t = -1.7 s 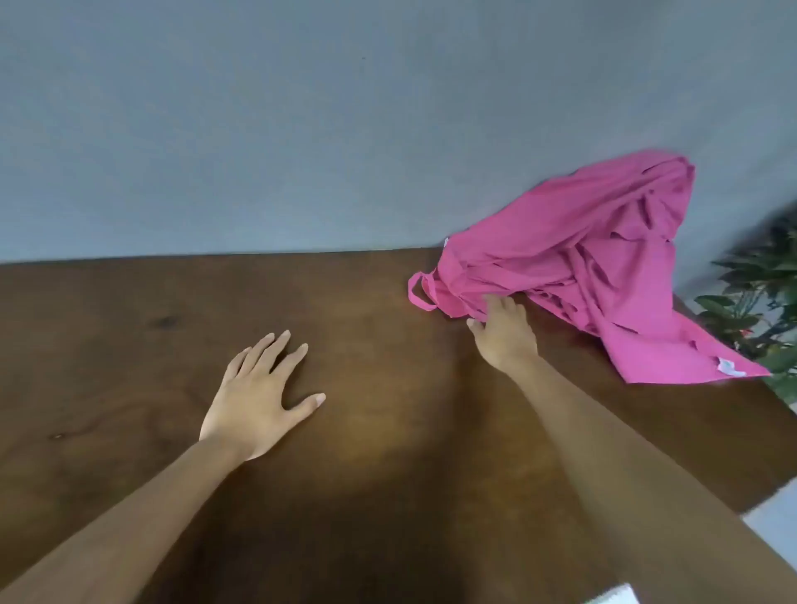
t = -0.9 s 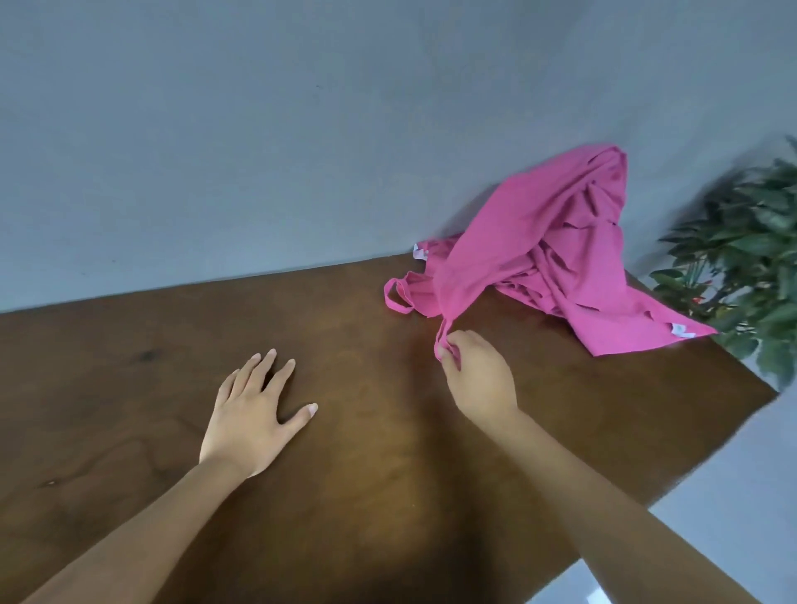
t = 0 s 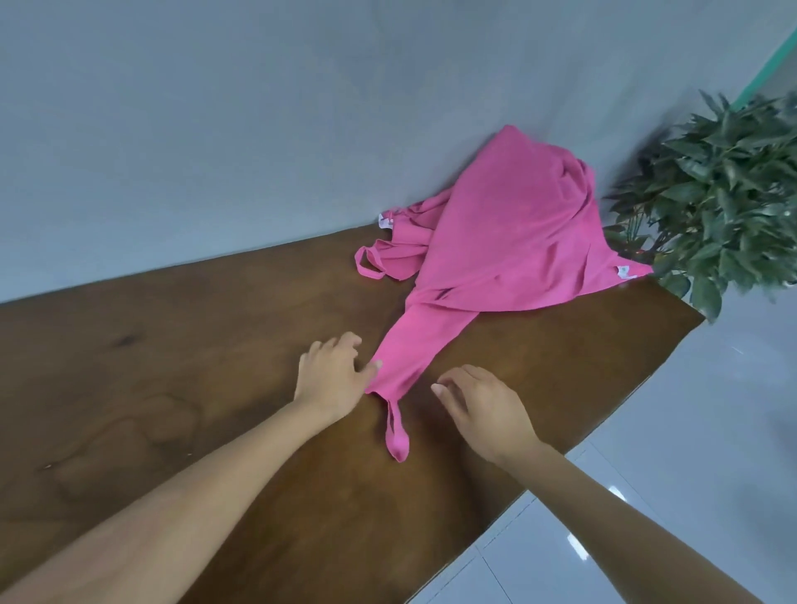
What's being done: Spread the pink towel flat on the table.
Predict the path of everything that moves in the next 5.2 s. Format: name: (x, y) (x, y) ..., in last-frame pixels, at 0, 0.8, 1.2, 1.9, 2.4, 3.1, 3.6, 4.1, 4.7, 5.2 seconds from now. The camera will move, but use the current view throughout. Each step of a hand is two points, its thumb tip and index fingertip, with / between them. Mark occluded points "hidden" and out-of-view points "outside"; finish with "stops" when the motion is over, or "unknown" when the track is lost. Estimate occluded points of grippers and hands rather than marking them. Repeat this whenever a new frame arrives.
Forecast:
pink towel: (511, 249) (562, 240) (510, 275) (438, 357) (425, 380) (449, 391) (483, 481) (552, 576) outside hidden
left hand: (376, 360)/(360, 342) (396, 368)/(402, 373) (367, 494)/(374, 496) (110, 565)/(118, 567) (192, 485)/(193, 484) outside outside outside unknown
right hand: (438, 385)/(441, 385) (457, 258)/(448, 257) (363, 371)/(348, 358) (269, 457)/(291, 442) (239, 482)/(251, 496) (354, 427)/(360, 423) (389, 528)/(402, 541) outside outside outside

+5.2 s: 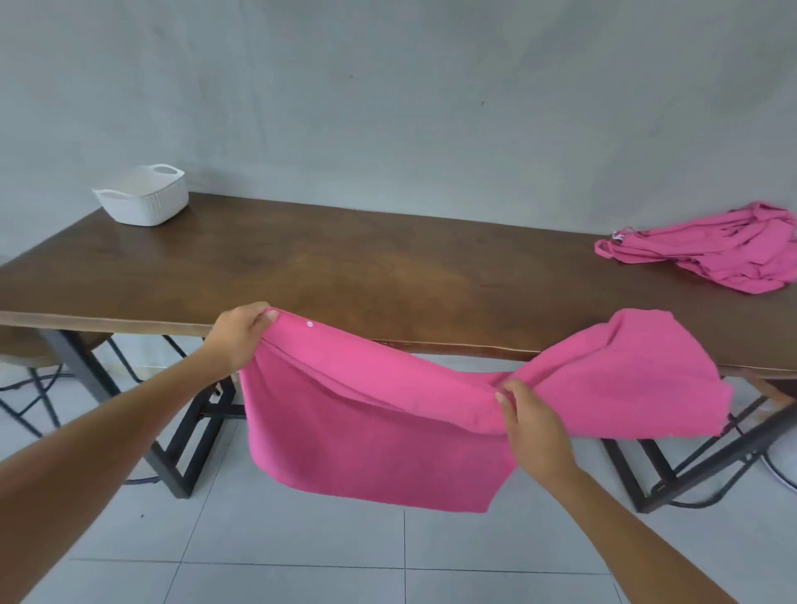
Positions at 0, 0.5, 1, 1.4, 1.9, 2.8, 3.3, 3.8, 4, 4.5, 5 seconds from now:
pink towel: (461, 411) (328, 433) (303, 468) (333, 484) (372, 451) (401, 359) (379, 327) (376, 318) (374, 317) (387, 292) (394, 269)
left hand: (270, 312)/(258, 333) (189, 300)/(175, 324) (147, 318)/(146, 336) (172, 325)/(166, 349) (222, 326)/(208, 346) (267, 298)/(251, 310) (276, 277)/(262, 280) (294, 250)/(282, 254) (299, 242)/(287, 247) (314, 223)/(302, 226) (324, 207)/(311, 208)
right hand: (501, 393)/(501, 402) (448, 434)/(474, 458) (435, 476)/(469, 486) (482, 442)/(487, 455) (513, 394)/(540, 420) (518, 311)/(528, 322) (496, 293)/(501, 302) (490, 274)/(496, 281) (488, 267)/(494, 274) (485, 243)/(489, 249) (478, 221)/(483, 227)

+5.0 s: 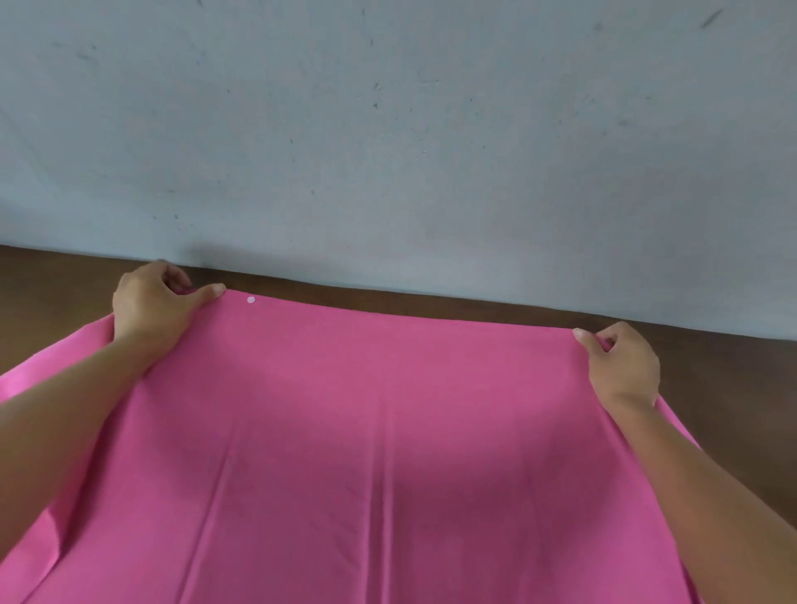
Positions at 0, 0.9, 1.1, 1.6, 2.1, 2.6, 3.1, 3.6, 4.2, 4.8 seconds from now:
pink towel: (380, 473) (385, 473) (387, 503) (383, 563) (336, 570) (302, 584) outside outside outside outside
left hand: (222, 287)/(189, 293) (230, 278)/(201, 271) (229, 311)/(207, 305) (121, 512)/(106, 500) outside outside outside outside outside outside
right hand: (580, 330)/(592, 348) (566, 316)/(585, 313) (543, 336)/(556, 331) (371, 483)/(383, 454) outside outside outside outside outside outside

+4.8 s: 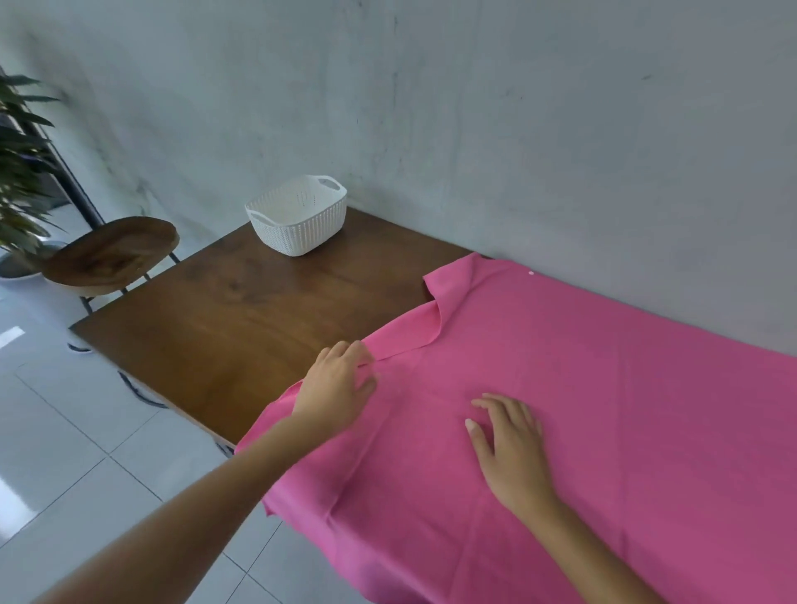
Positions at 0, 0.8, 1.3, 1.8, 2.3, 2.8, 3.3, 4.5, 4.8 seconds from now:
pink towel: (585, 448) (578, 446) (585, 459) (593, 453) (591, 446) (583, 426) (542, 398) (543, 437) (541, 446)
left hand: (370, 377)/(365, 366) (449, 277)/(449, 276) (490, 318)/(507, 315) (490, 342)/(501, 340) (508, 343)/(513, 339) (486, 286)/(490, 270) (434, 245)/(432, 234) (435, 260)/(429, 250) (434, 294)/(429, 272)
right hand: (474, 422)/(476, 407) (515, 400)/(522, 389) (526, 379)/(528, 377) (523, 296)/(525, 287) (518, 282)/(517, 282) (528, 246)/(527, 243) (479, 243)/(480, 238) (453, 326)/(476, 317) (482, 360)/(500, 354)

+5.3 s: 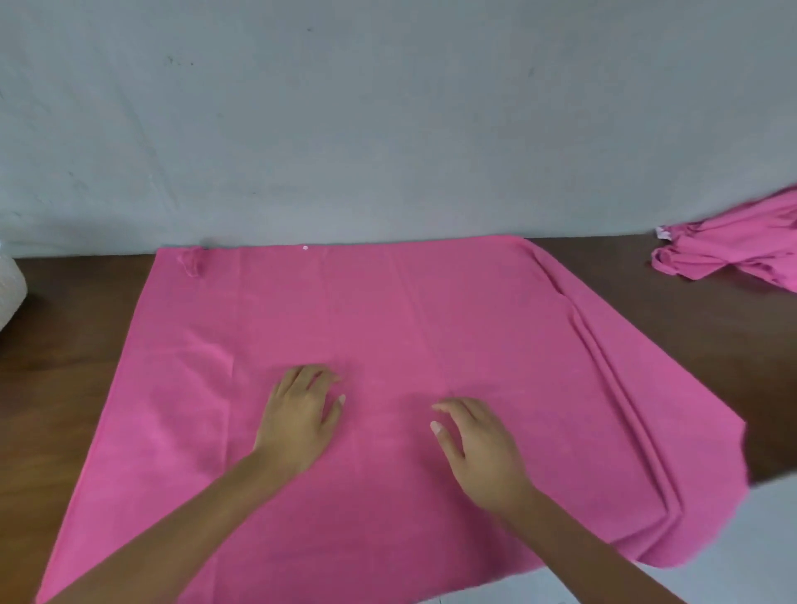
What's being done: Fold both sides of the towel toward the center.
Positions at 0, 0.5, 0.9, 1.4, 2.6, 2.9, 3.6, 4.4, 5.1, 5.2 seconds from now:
pink towel: (386, 411) (386, 411) (386, 411) (468, 373) (491, 393) (500, 401) (540, 398) (578, 404) (615, 395) (611, 391)
left hand: (337, 397)/(334, 389) (539, 463)/(523, 447) (643, 470)/(619, 420) (648, 479)/(617, 435) (646, 461)/(620, 430) (648, 461)/(620, 430) (649, 458)/(623, 428) (650, 457)/(624, 429) (654, 453)/(634, 429) (655, 438)/(638, 416)
right hand: (438, 423)/(434, 412) (654, 513)/(637, 494) (717, 490)/(734, 467) (769, 463)/(757, 451) (787, 449)/(785, 421) outside/(783, 425) outside outside outside outside

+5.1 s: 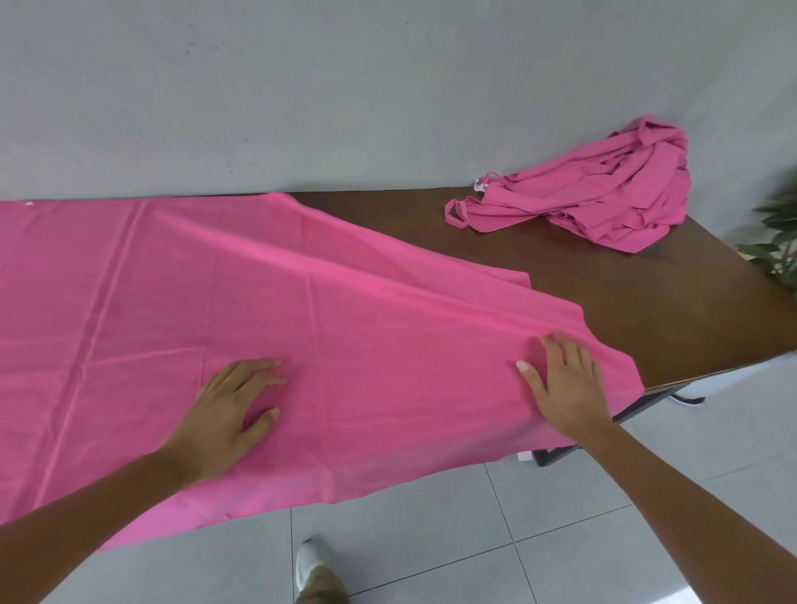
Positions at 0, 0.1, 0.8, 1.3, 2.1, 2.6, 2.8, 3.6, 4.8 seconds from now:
pink towel: (249, 349) (241, 345) (261, 298) (274, 292) (278, 288) (304, 272) (304, 297) (342, 312) (374, 310)
crumpled pink towel: (598, 189) (598, 189) (598, 189) (598, 189) (598, 189) (598, 189) (598, 189) (598, 189) (642, 222)
left hand: (274, 411)/(282, 387) (285, 395)/(293, 373) (353, 284)/(357, 270) (353, 288)/(357, 274) (350, 288)/(352, 279) (386, 243)/(384, 235) (402, 226)/(399, 218) (457, 267)/(457, 254) (459, 260)/(460, 255)
right hand: (522, 357)/(546, 339) (513, 345)/(536, 329) (469, 257)/(468, 261) (470, 228)/(468, 232) (488, 264)/(499, 262) (482, 212)/(480, 195) (474, 249)/(467, 235) (503, 211)/(501, 202) (557, 240)/(569, 231)

